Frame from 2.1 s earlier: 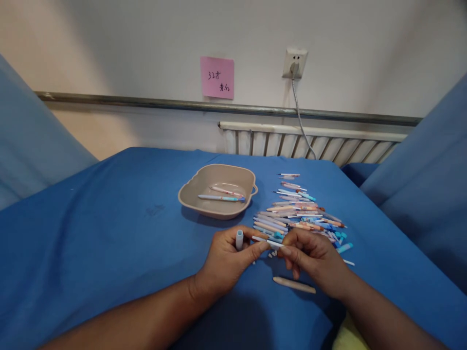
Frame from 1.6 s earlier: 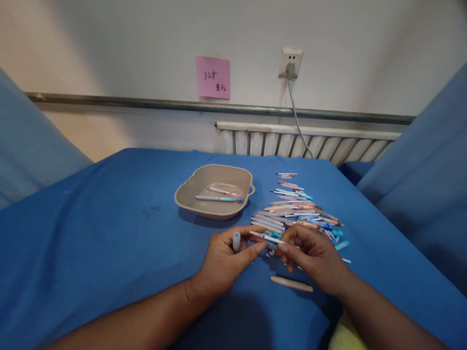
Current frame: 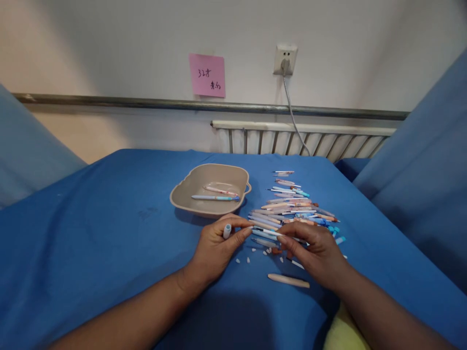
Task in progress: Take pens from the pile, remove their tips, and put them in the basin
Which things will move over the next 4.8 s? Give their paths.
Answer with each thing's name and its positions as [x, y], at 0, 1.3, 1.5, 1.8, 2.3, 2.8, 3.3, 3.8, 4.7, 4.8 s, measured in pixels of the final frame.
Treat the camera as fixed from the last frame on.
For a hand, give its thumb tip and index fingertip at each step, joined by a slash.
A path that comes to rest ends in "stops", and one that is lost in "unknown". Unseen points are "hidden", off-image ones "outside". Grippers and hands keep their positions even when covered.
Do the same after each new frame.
pale blue pen barrel: [227, 231] [233, 232] [246, 247] [245, 237] [242, 226] [250, 224] [242, 231] [248, 241] [266, 249] [261, 258]
white ink refill: [269, 232] [272, 234] [276, 229] [276, 229] [273, 230] [279, 225] [279, 227] [275, 239] [277, 241] [276, 243]
left hand: [252, 231]/[255, 226] [253, 235]/[256, 237] [253, 249]/[257, 252] [256, 246]/[258, 231] [248, 221]/[254, 223] [252, 224]/[259, 232] [252, 231]/[259, 228] [260, 245]/[267, 242] [269, 242]/[273, 255] [271, 245]/[275, 256]
right hand: [281, 239]/[275, 242] [286, 238]/[282, 245] [285, 233]/[284, 241] [282, 234]/[282, 242] [280, 237]/[281, 246] [289, 230]/[284, 232] [290, 229]/[284, 233] [284, 234]/[279, 238] [278, 231]/[282, 234] [277, 233]/[283, 233]

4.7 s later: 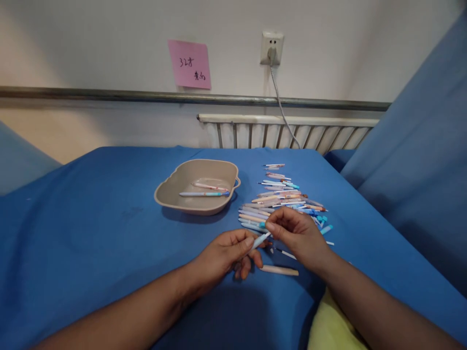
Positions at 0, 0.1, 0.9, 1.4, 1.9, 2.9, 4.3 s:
pale blue pen barrel: [255, 244] [250, 254] [239, 249] [241, 246] [242, 248] [247, 232] [243, 248]
white ink refill: [266, 235] [265, 238] [248, 224] [251, 222] [254, 227] [257, 226] hidden
blue upper pen sleeve: hidden hidden hidden hidden hidden [276, 223] [270, 239]
left hand: [257, 237]/[262, 249] [260, 240]/[265, 250] [248, 232]/[253, 223] [250, 230]/[253, 222] [253, 235]/[258, 229] [255, 236]/[260, 225] [258, 252]/[260, 247]
right hand: [266, 225]/[271, 228] [265, 227]/[272, 227] [278, 279]/[276, 272] [307, 235]/[313, 236] [299, 240]/[301, 243] [276, 229]/[272, 221] [265, 244]/[265, 246]

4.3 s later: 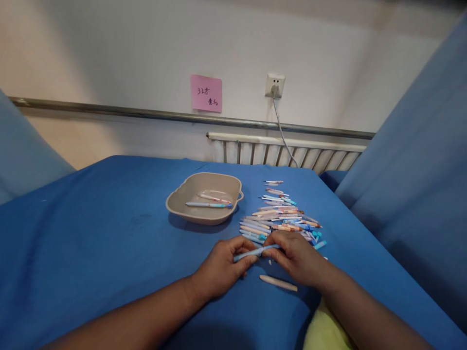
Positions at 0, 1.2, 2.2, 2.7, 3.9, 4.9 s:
pale blue pen barrel: [246, 255] [255, 250] [246, 254] [245, 253] [250, 248] [253, 249]
blue upper pen sleeve: [270, 248] [272, 243] [269, 250] [261, 250] [268, 247] [272, 246]
left hand: [260, 259]/[261, 255] [260, 254]/[266, 255] [255, 257]/[259, 245] [256, 255]/[258, 245] [255, 242]/[247, 260] [254, 243]/[247, 257]

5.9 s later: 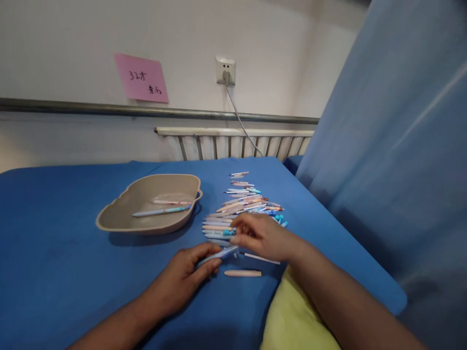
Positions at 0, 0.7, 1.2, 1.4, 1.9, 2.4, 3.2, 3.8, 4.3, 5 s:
pale blue pen barrel: [209, 259] [202, 251] [201, 253] [197, 247] [188, 237] [183, 237] [189, 238] [192, 244] [188, 251] [191, 251]
blue upper pen sleeve: [229, 251] [218, 239] [213, 248] [210, 240] [197, 224] [191, 225] [198, 226] [205, 233] [208, 236] [209, 237]
small white pen insert: hidden hidden hidden hidden [202, 256] [206, 245] [212, 227] [214, 223] [211, 229] hidden
left hand: [222, 260]/[225, 262] [213, 252]/[213, 253] [208, 254]/[208, 252] [206, 249]/[205, 248] [195, 237]/[196, 236] [188, 235]/[191, 241] [194, 236]/[195, 243] [198, 243]/[200, 248] [201, 247]/[204, 247] [203, 248]/[206, 248]
right hand: [233, 242]/[235, 235] [278, 242]/[283, 243] [267, 228]/[270, 230] [259, 228]/[260, 233] [245, 244]/[243, 245] [206, 260]/[202, 261] [215, 234]/[214, 229] [219, 227]/[218, 223] [219, 228]/[215, 234] [220, 232]/[219, 235]

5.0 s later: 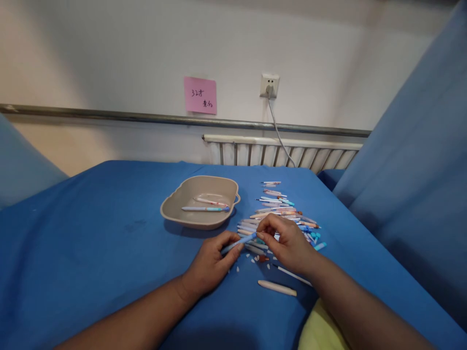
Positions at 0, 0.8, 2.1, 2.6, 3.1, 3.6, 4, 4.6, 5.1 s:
pale blue pen barrel: [232, 246] [232, 245] [242, 247] [241, 247] [240, 248] stops
blue upper pen sleeve: [249, 237] [249, 237] [257, 239] [256, 240] stops
teal pen clicker: hidden [280, 257] [280, 257] [279, 238] [279, 234] [277, 236] [286, 252] [289, 258] [289, 258]
left hand: [243, 246]/[244, 247] [242, 246]/[247, 243] [248, 253]/[253, 246] [246, 253]/[251, 246] [246, 254]/[251, 249] [248, 254]/[254, 251] [247, 253]/[252, 246] [247, 254]/[252, 246] [248, 255]/[255, 252]
right hand: [261, 234]/[259, 237] [259, 232]/[262, 237] [292, 256]/[290, 252] [282, 243]/[281, 243] [280, 237]/[275, 236] [280, 239]/[275, 239] [294, 254]/[291, 250] [298, 249]/[298, 252] [275, 243]/[276, 243]

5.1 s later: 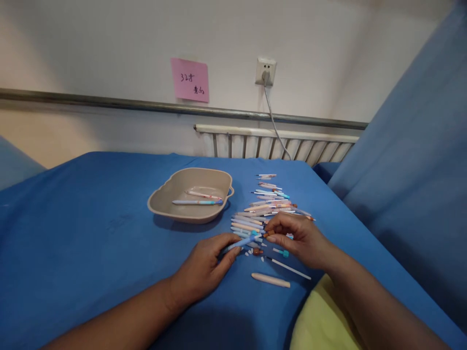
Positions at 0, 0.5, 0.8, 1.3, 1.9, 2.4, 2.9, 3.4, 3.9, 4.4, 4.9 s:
pale blue pen barrel: [233, 246] [232, 250] [235, 249] [235, 252] [229, 250] [234, 249] [234, 250] [233, 250] [235, 249] [224, 236] [225, 258]
blue upper pen sleeve: [250, 238] [250, 242] [250, 244] [250, 247] [247, 241] [249, 244] [249, 244] [248, 243] [250, 243] [231, 222] [233, 226]
orange-brown pen clicker: [268, 234] [265, 237] [263, 239] [262, 243] [261, 236] [262, 240] [263, 240] [261, 238] [265, 236] [240, 207] [237, 208]
left hand: [241, 250]/[248, 247] [242, 252]/[251, 250] [242, 254]/[250, 250] [242, 256]/[252, 253] [241, 250]/[250, 250] [242, 253]/[250, 251] [244, 253]/[253, 254] [242, 252]/[250, 254] [243, 253]/[251, 252] [230, 236]/[234, 233] [236, 235]/[235, 238]
right hand: [269, 237]/[269, 237] [266, 242]/[264, 239] [264, 243]/[264, 245] [263, 241]/[265, 250] [263, 241]/[262, 233] [265, 239]/[262, 235] [264, 239]/[266, 246] [265, 238]/[265, 240] [282, 222]/[268, 233] [289, 203]/[278, 218] [278, 211]/[274, 224]

